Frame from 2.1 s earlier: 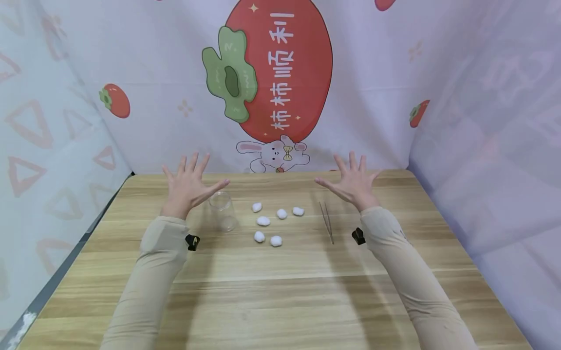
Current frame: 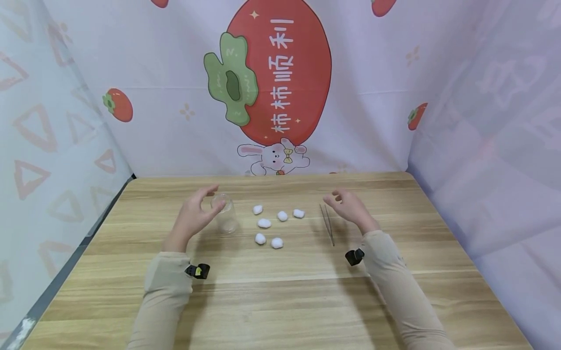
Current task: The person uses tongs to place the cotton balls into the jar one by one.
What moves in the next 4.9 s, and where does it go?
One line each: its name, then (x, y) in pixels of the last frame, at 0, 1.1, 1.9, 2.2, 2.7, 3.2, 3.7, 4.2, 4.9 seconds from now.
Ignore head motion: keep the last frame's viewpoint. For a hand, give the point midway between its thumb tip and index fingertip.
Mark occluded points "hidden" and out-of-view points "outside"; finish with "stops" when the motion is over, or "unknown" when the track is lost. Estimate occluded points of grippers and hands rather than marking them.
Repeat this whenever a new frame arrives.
left hand: (221, 195) (221, 201) (222, 205) (224, 206) (225, 209) (226, 210) (224, 210) (225, 211) (229, 212)
right hand: (329, 195) (332, 213) (331, 221) (330, 223) (329, 225) (327, 228) (328, 228) (329, 225) (324, 227)

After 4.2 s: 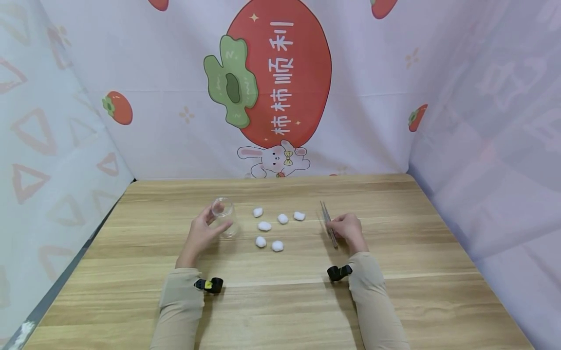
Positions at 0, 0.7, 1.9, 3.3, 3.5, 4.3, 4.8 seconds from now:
clear jar: (226, 217) (230, 218) (233, 219) (234, 219) (234, 219) (235, 219) (238, 219)
metal tongs: (329, 226) (326, 226) (323, 228) (316, 228) (316, 228) (316, 227) (311, 221)
left hand: (225, 214) (229, 215) (233, 215) (233, 215) (233, 215) (235, 216) (237, 216)
right hand: (330, 228) (325, 229) (324, 232) (317, 233) (318, 232) (318, 231) (315, 228)

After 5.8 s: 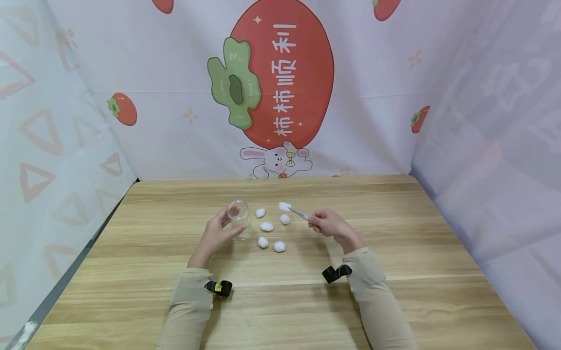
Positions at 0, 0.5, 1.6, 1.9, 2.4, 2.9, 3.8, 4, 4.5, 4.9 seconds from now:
metal tongs: (305, 217) (299, 216) (285, 213) (282, 212) (279, 212) (273, 213) (264, 213) stops
white cotton ball: (285, 206) (277, 206) (262, 203) (259, 202) (255, 203) (249, 204) (240, 206) (240, 206) (244, 235) (243, 236)
right hand: (309, 224) (303, 223) (290, 219) (286, 219) (283, 219) (277, 220) (269, 221) stops

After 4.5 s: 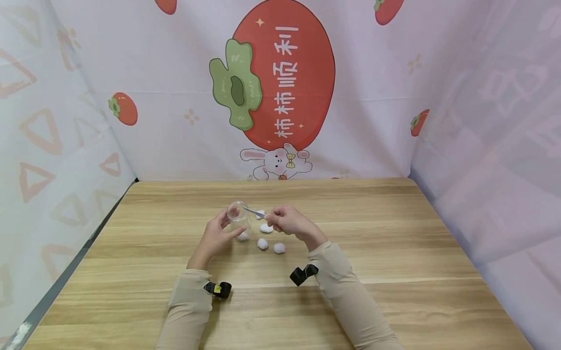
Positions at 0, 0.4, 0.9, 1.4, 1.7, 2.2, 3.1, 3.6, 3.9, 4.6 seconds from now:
metal tongs: (263, 215) (265, 216) (272, 218) (279, 220) (281, 221) (286, 223) (294, 230) (297, 236) (299, 238) (303, 243)
right hand: (267, 223) (269, 224) (277, 226) (283, 228) (285, 230) (291, 231) (299, 237) (301, 241) (303, 244) (308, 250)

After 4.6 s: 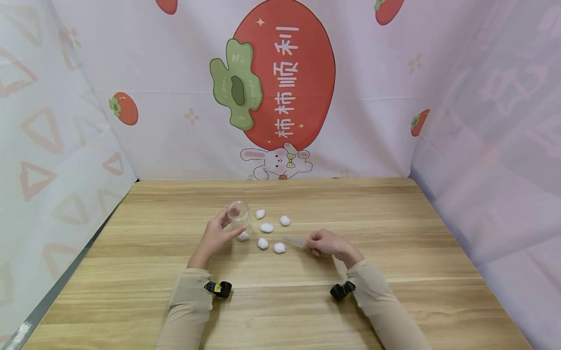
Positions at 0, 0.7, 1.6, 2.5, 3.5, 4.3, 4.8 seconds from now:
metal tongs: (303, 243) (304, 248) (301, 251) (301, 249) (301, 242) (299, 234) (297, 230)
white cotton ball: (280, 248) (280, 248) (280, 248) (279, 246) (279, 239) (276, 230) (274, 225)
right hand: (308, 249) (308, 254) (306, 257) (306, 254) (307, 248) (306, 241) (304, 237)

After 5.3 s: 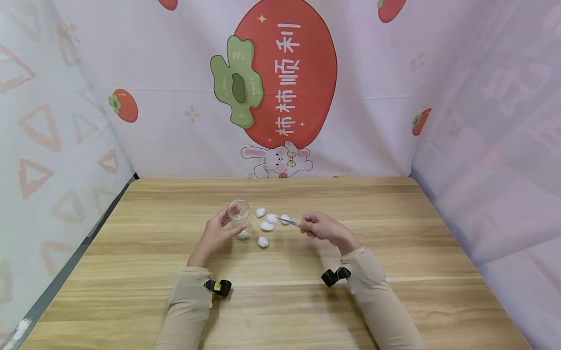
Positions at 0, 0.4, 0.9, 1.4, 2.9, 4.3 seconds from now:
metal tongs: (295, 224) (293, 220) (289, 215) (284, 213) (267, 208) (264, 210)
white cotton ball: (272, 219) (269, 214) (266, 210) (259, 206) (242, 203) hidden
right hand: (302, 231) (300, 227) (296, 223) (288, 220) (271, 215) (269, 218)

